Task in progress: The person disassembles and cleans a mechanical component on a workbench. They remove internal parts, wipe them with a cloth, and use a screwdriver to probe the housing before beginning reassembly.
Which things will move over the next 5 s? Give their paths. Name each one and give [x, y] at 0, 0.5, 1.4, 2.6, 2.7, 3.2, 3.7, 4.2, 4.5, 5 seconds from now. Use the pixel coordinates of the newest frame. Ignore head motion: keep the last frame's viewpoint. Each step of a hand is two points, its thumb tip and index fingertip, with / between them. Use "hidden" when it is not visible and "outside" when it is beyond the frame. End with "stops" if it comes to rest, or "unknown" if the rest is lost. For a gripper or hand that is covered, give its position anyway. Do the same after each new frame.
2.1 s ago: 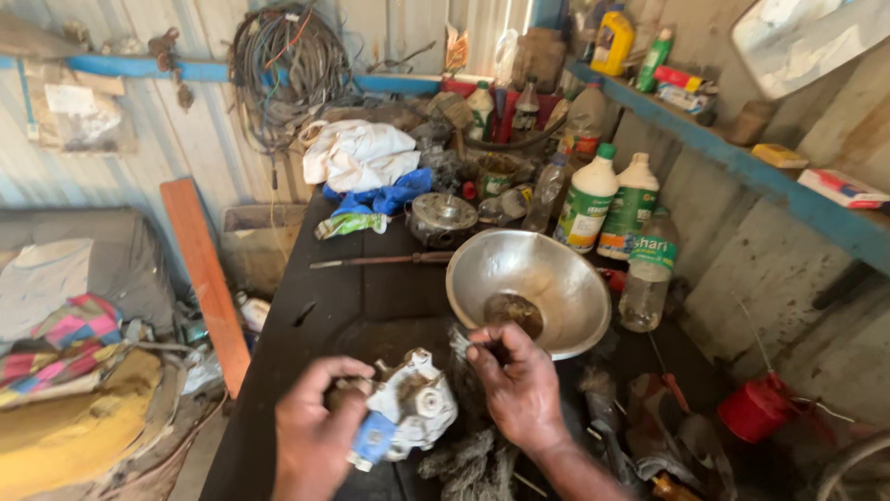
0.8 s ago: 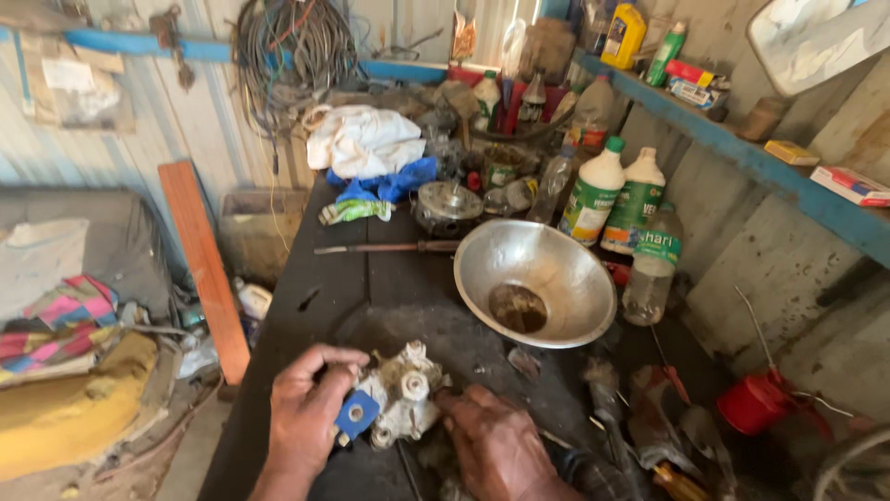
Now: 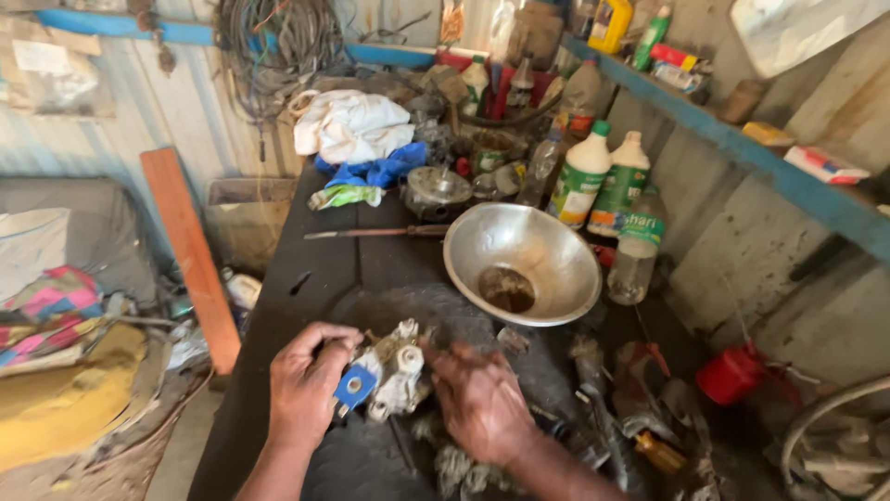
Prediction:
metal regulator housing with blue solenoid: [389, 373] [389, 366] [390, 367] [386, 357] [385, 359] [385, 352] [391, 362] [393, 359] [389, 358] [389, 365]
grey cotton waste rag: [456, 462] [425, 452] [416, 448] [427, 444] [426, 449] [414, 460] [416, 465] [424, 451] [420, 459] [421, 469]
left hand: [341, 343]/[354, 339] [335, 344]/[348, 339] [340, 347]/[351, 343] [337, 340]/[340, 334] [335, 340]/[333, 336] [347, 342]/[340, 342] [351, 352]/[343, 349] stops
right hand: [438, 379]/[425, 338] [418, 385]/[422, 353] [420, 380]/[431, 379] [442, 363]/[446, 364] [439, 366]/[445, 357] [421, 368]/[420, 350] [426, 412]/[415, 379] [438, 374]/[438, 351] [422, 386]/[426, 370] [425, 374]/[427, 365]

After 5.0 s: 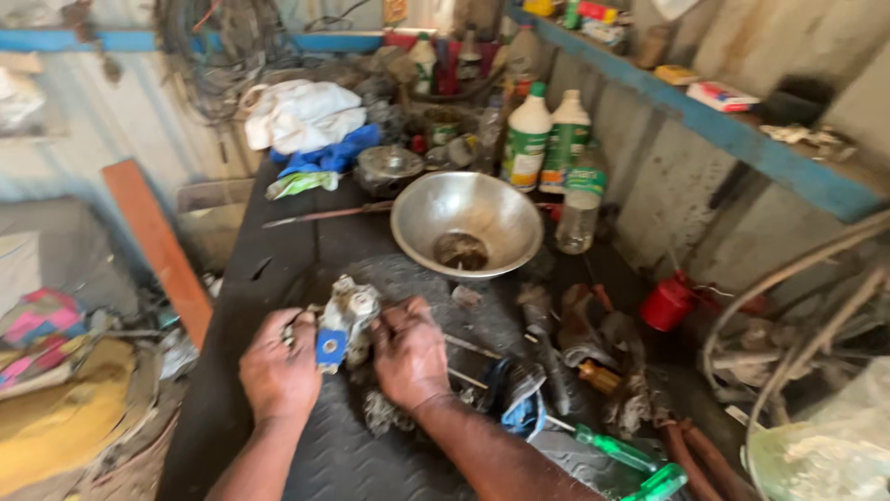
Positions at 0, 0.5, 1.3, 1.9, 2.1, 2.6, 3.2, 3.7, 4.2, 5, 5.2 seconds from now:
grey cotton waste rag: [381, 406] [388, 390] [383, 411] [383, 410] [378, 413] [409, 394] [397, 413] [407, 395] [401, 373] [384, 397] [418, 396]
right hand: [376, 324]/[378, 317] [406, 306]/[408, 300] [376, 343]/[367, 335] [355, 353]/[374, 337] [359, 364]/[379, 355] [425, 325]/[425, 305] [375, 344]/[360, 328] [370, 328]/[346, 289] [404, 289]/[406, 282] [405, 384]/[395, 366] [432, 332]/[435, 331]

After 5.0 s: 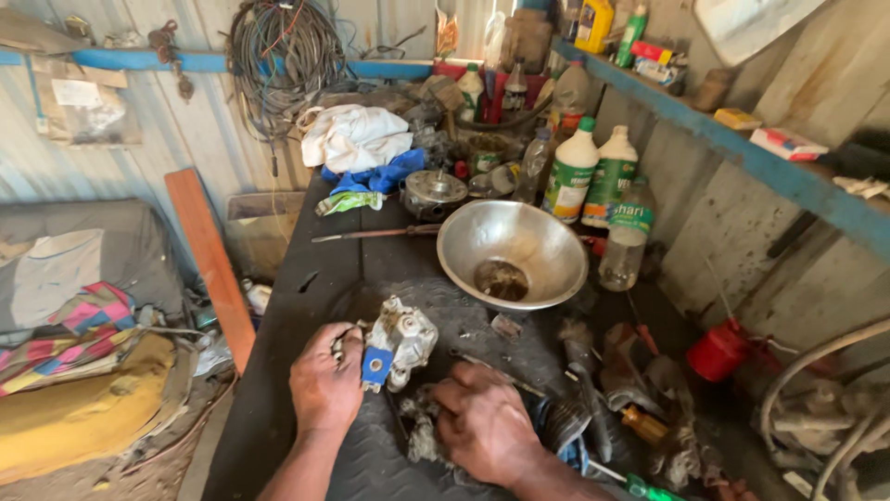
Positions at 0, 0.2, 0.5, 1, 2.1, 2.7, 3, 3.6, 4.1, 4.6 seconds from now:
metal regulator housing with blue solenoid: [396, 344] [394, 353] [393, 349] [393, 343] [393, 349] [382, 359] [375, 357] [377, 346] [377, 340] [393, 354]
grey cotton waste rag: [423, 429] [456, 430] [443, 433] [444, 420] [457, 428] [450, 420] [408, 420] [409, 420] [408, 431] [443, 414]
right hand: [445, 417]/[436, 397] [474, 364]/[476, 363] [436, 356]/[427, 334] [456, 352]/[446, 329] [459, 365]/[443, 350] [476, 355]/[470, 349] [425, 386]/[421, 352] [430, 384]/[413, 360] [394, 374]/[374, 330] [473, 341]/[472, 334]

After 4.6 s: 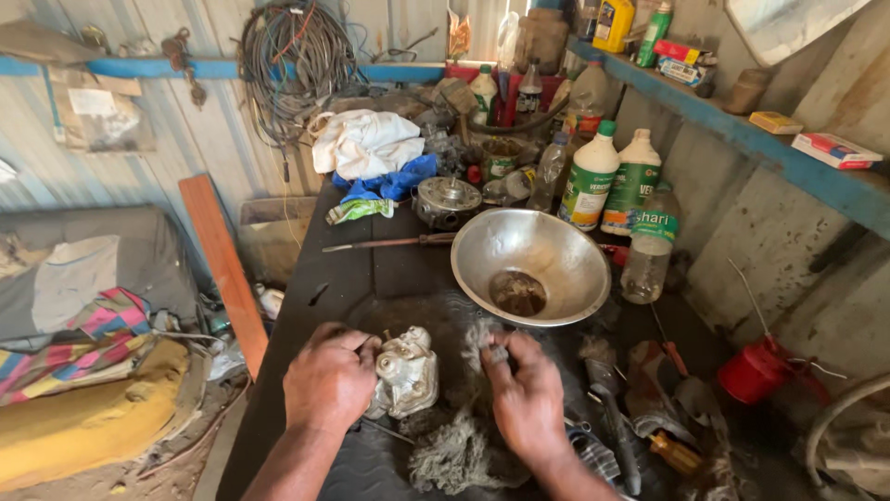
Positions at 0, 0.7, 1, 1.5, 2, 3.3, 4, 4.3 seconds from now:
metal regulator housing with blue solenoid: [403, 373] [399, 373] [389, 371] [390, 364] [389, 375] [383, 366] [381, 379] [378, 385]
grey cotton waste rag: [456, 438] [458, 441] [443, 452] [443, 450] [459, 446] [447, 429] [431, 444] hidden
left hand: [372, 341]/[371, 342] [378, 341]/[371, 341] [378, 333]/[369, 334] [376, 333]/[366, 334] [378, 345]/[374, 339] [370, 349]/[369, 344] [352, 321]/[355, 319] [403, 309]/[385, 310]
right hand: [487, 360]/[487, 352] [488, 361]/[479, 352] [408, 348]/[425, 311] [416, 353]/[435, 325] [465, 359]/[459, 346] [459, 345]/[459, 343] [431, 398]/[412, 382] [423, 398]/[406, 380]

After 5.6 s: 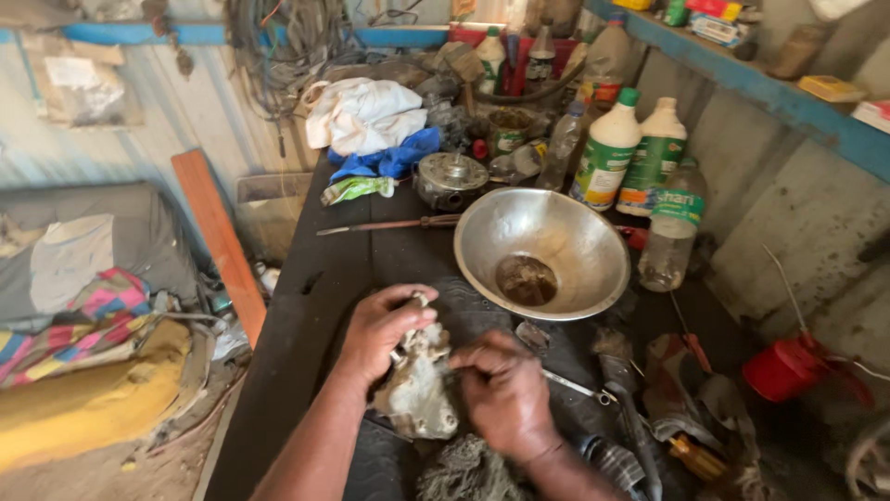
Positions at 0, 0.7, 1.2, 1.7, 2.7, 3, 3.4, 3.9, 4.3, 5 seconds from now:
metal regulator housing with blue solenoid: [417, 383] [411, 370] [413, 374] [419, 369] [416, 361] [410, 368] [418, 381] [427, 373] [416, 373] [404, 376]
grey cotton waste rag: [470, 470] [455, 480] [447, 489] [444, 477] [430, 496] [448, 479] [441, 486] [475, 467] [444, 483] [454, 492]
left hand: [422, 316]/[431, 300] [429, 309]/[436, 292] [427, 308]/[430, 291] [418, 299]/[423, 284] [425, 307]/[426, 294] [419, 304]/[421, 290] [420, 307]/[426, 295] [436, 356]/[396, 300] [415, 356]/[387, 306] [386, 354]/[376, 307]
right hand: [465, 386]/[447, 377] [442, 389]/[422, 371] [445, 389]/[433, 370] [446, 401]/[439, 395] [439, 437]/[421, 427] [453, 405]/[440, 394] [467, 424]/[447, 400] [533, 391]/[521, 368] [473, 439]/[445, 396] [484, 402]/[474, 376]

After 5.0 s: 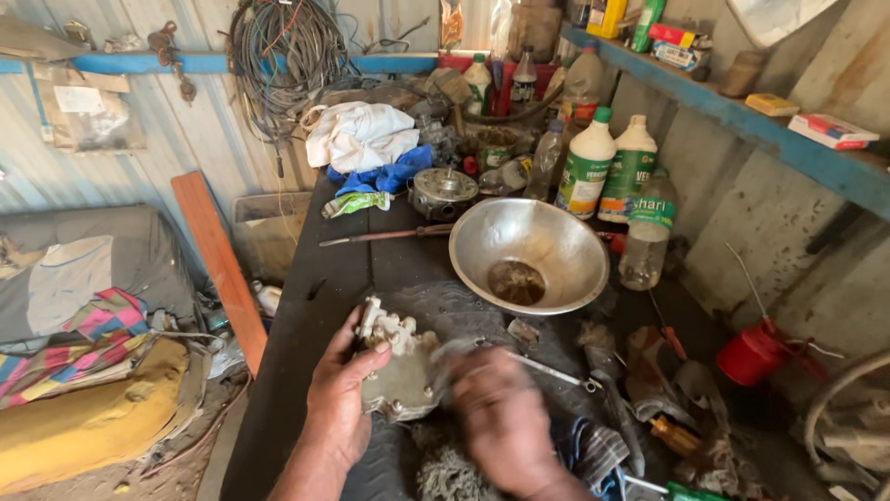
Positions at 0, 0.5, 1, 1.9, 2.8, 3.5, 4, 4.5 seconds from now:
left hand: [383, 345]/[371, 304] [395, 342]/[380, 302] [400, 343]/[391, 303] [406, 344]/[399, 302] [398, 344]/[394, 307] [402, 341]/[395, 306] [402, 342]/[396, 305] [414, 373]/[371, 326]
right hand: [475, 385]/[465, 361] [463, 398]/[438, 350] [442, 354]/[438, 322] [394, 428]/[421, 363] [468, 370]/[464, 351] [445, 346]/[442, 345] [445, 351]/[443, 344] [444, 355]/[447, 352]

